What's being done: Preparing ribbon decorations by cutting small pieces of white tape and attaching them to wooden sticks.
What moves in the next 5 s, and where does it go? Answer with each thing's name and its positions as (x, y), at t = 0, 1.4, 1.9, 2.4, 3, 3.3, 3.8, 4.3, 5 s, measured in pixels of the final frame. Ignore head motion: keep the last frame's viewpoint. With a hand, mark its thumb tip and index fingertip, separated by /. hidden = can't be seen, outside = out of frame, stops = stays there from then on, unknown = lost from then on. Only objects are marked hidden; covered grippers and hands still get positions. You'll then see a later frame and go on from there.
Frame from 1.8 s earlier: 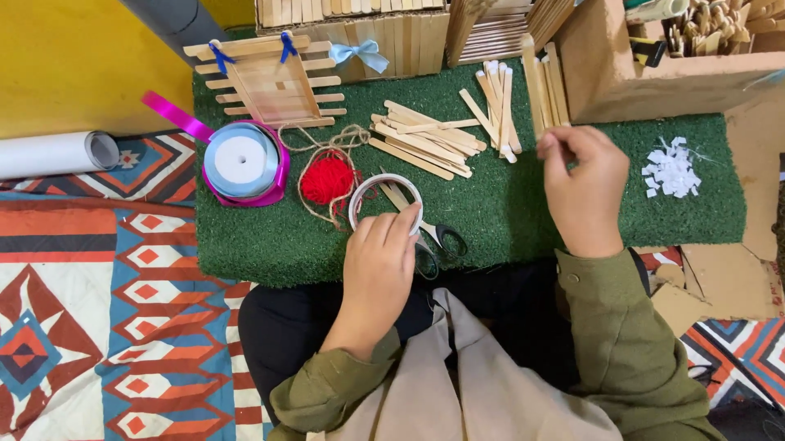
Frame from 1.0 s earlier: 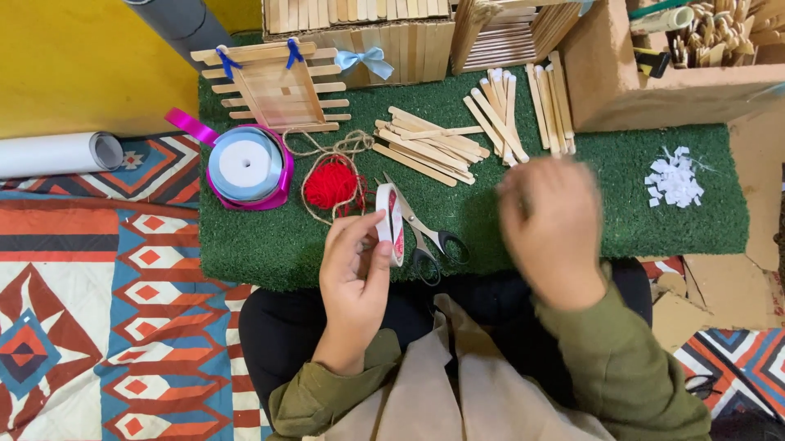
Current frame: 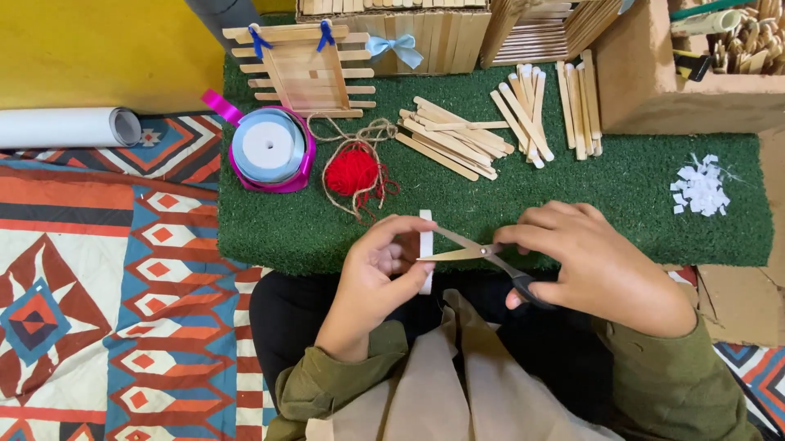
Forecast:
white tape roll: (424, 251) (413, 253) (393, 239) (426, 257) (421, 281) (311, 220) (314, 206) (323, 209) (323, 209)
black-handled scissors: (487, 251) (485, 254) (419, 216) stops
wooden craft stick: hidden hidden hidden hidden hidden hidden (467, 126) (460, 222) (433, 210)
left hand: (426, 273)/(429, 228) (420, 289)/(413, 238) (390, 252)/(378, 204) (430, 272)/(425, 212) (430, 305)/(421, 284) (350, 235)/(304, 196) (359, 212)/(318, 160) (433, 224)/(426, 193) (441, 224)/(435, 210)
right hand: (526, 299)/(498, 246) (511, 320)/(497, 238) (435, 263)/(432, 223) (425, 222)/(430, 220) (450, 242)/(461, 230) (483, 131)/(473, 105) (483, 146)/(480, 111) (462, 204)/(477, 180) (475, 187)/(501, 151)

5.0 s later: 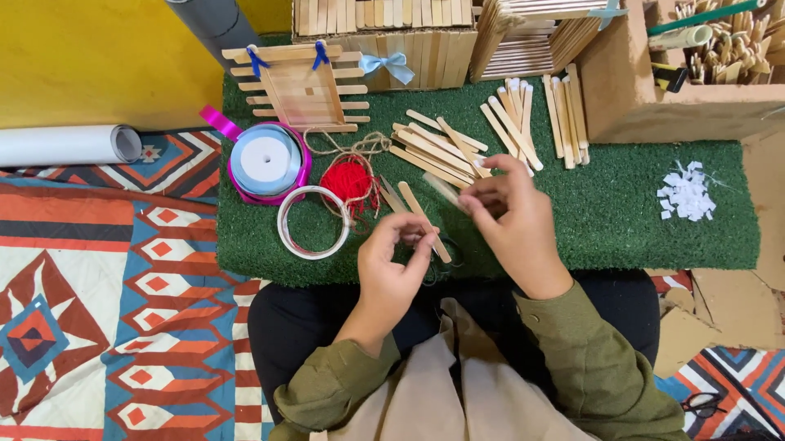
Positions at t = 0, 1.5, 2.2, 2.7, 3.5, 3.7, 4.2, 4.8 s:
wooden craft stick: (424, 222) (389, 226) (477, 272) (483, 268) (482, 269) (490, 295) (480, 293) (487, 322)
left hand: (432, 235)/(426, 222) (393, 243)/(391, 213) (476, 283)/(470, 233) (477, 287)/(483, 239) (472, 288)/(490, 240) (484, 305)/(506, 261) (476, 295)/(481, 250) (483, 324)/(503, 297)
right hand: (465, 199)/(488, 164) (736, 182)/outside (549, 250)/(553, 245) (493, 245)/(492, 251) (491, 250)/(496, 253) (501, 269)/(502, 248) (521, 248)/(512, 238) (506, 280)/(519, 232)

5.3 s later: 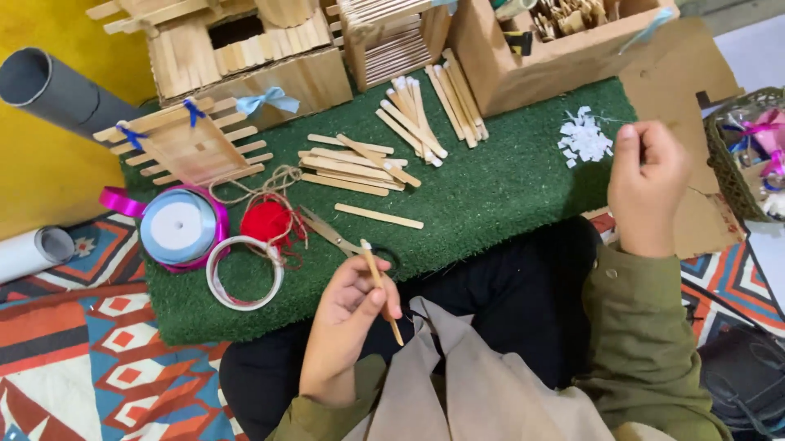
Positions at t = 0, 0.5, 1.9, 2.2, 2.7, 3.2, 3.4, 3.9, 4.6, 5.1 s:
white tape roll: (244, 272) (244, 272) (244, 272) (244, 272) (229, 275) (182, 290) (207, 288) (331, 282) (354, 294) (361, 297)
black-handled scissors: (346, 246) (346, 246) (346, 246) (346, 246) (346, 246) (345, 251) (354, 257) (427, 243) (414, 272) (419, 275)
wooden craft stick: (383, 292) (359, 269) (353, 268) (355, 272) (406, 207) (400, 221) stops
left hand: (383, 293)/(387, 265) (358, 273)/(349, 244) (368, 267)/(358, 244) (380, 268)/(371, 244) (293, 273)/(240, 243) (230, 291)/(181, 275) (251, 297)/(215, 274) (340, 303)/(327, 260) (367, 310)/(364, 272) (372, 316)/(370, 281)
right hand: (628, 134)/(621, 144) (611, 135)/(609, 137) (583, 171)/(585, 128) (404, 290)/(385, 255) (454, 231)/(447, 219) (363, 285)/(358, 270) (383, 288)/(365, 253) (462, 278)/(421, 238) (454, 295)/(423, 269) (466, 289)/(429, 272)

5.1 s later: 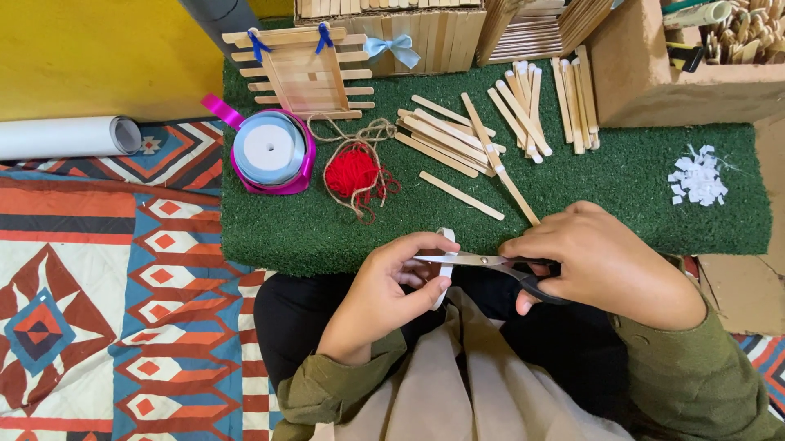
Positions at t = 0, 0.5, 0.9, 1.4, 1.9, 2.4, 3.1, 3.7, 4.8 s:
white tape roll: (443, 266) (425, 254) (405, 241) (425, 254) (416, 248) (335, 202) (333, 211) stops
black-handled scissors: (492, 261) (498, 248) (440, 220) stops
wooden craft stick: (519, 200) (519, 200) (519, 200) (519, 200) (519, 200) (526, 199) (425, 220) (445, 220) (421, 226)
left hand: (444, 287)/(454, 252) (424, 286)/(424, 240) (396, 250)/(393, 211) (414, 264)/(421, 219) (422, 280)/(378, 205) (373, 205)/(351, 162) (449, 235)/(456, 245) (470, 244)/(467, 260) (446, 238)/(460, 242)
right hand: (540, 287)/(504, 261) (508, 307)/(517, 229) (454, 260)/(461, 225) (447, 231)/(444, 218) (513, 253)/(513, 243) (547, 235)/(558, 216) (507, 237)/(504, 229) (482, 255)/(483, 263) (470, 261)/(473, 250)

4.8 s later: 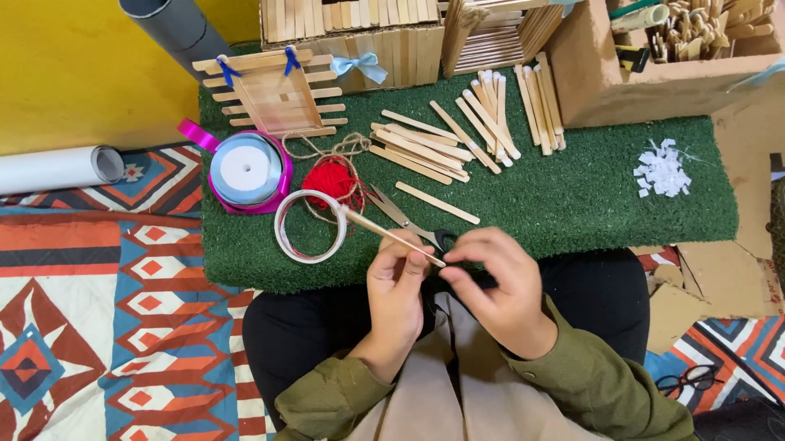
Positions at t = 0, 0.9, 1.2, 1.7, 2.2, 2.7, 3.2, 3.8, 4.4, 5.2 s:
wooden craft stick: (394, 238) (488, 118) (483, 116) (483, 116) hidden hidden hidden hidden hidden hidden
wooden craft stick: (465, 137) (465, 137) (459, 133) (451, 145) (447, 165) (452, 172) (384, 232) (388, 234) (381, 227) (379, 226)
left hand: (421, 247)/(436, 250) (332, 225)/(322, 195) (329, 225)/(320, 195) (329, 225)/(321, 198) (330, 226)/(324, 197) (339, 216)/(319, 192) (404, 237)/(410, 228) (421, 244)/(424, 226) (405, 240)/(409, 224) (401, 238)/(406, 225)
right hand: (442, 268)/(446, 258) (520, 146)/(531, 151) (488, 166)/(497, 159) (486, 177)/(493, 177) (492, 194)/(492, 188) (483, 202)/(478, 191) (461, 233)/(445, 229) (450, 246)/(444, 245) (523, 170)/(523, 163) (482, 165)/(486, 155)

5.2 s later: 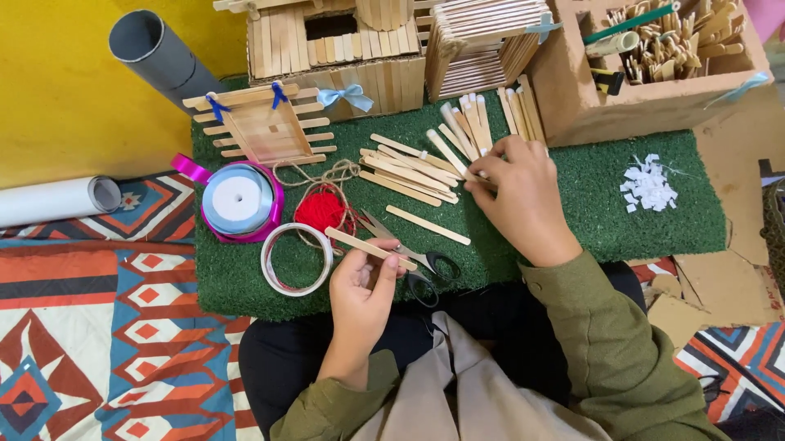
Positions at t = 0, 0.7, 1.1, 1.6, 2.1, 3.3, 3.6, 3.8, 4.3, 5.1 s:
wooden craft stick: (370, 249) (369, 247) (369, 248) (370, 249) (370, 249) (365, 244) (378, 241) (377, 239) (386, 237) (399, 216)
bunch of plain wooden sticks: (408, 172) (408, 172) (408, 172) (408, 172) (408, 172) (403, 185) (397, 196) (400, 207) (399, 198) (400, 204)
left hand: (395, 256)/(399, 244) (394, 254)/(398, 243) (394, 254)/(398, 243) (394, 256)/(398, 245) (395, 256)/(399, 245) (388, 254)/(389, 236) (393, 258)/(354, 218) (393, 257)/(348, 217) (401, 255)/(362, 216) (399, 245)/(386, 229)
right hand: (471, 183)/(475, 173) (469, 175)/(472, 165) (477, 152)/(487, 147) (463, 161)/(472, 134) (480, 156)/(473, 138) (424, 204)/(425, 183) (431, 217)/(424, 198) (432, 218)/(429, 206) (427, 215)/(421, 205) (440, 212)/(439, 210)

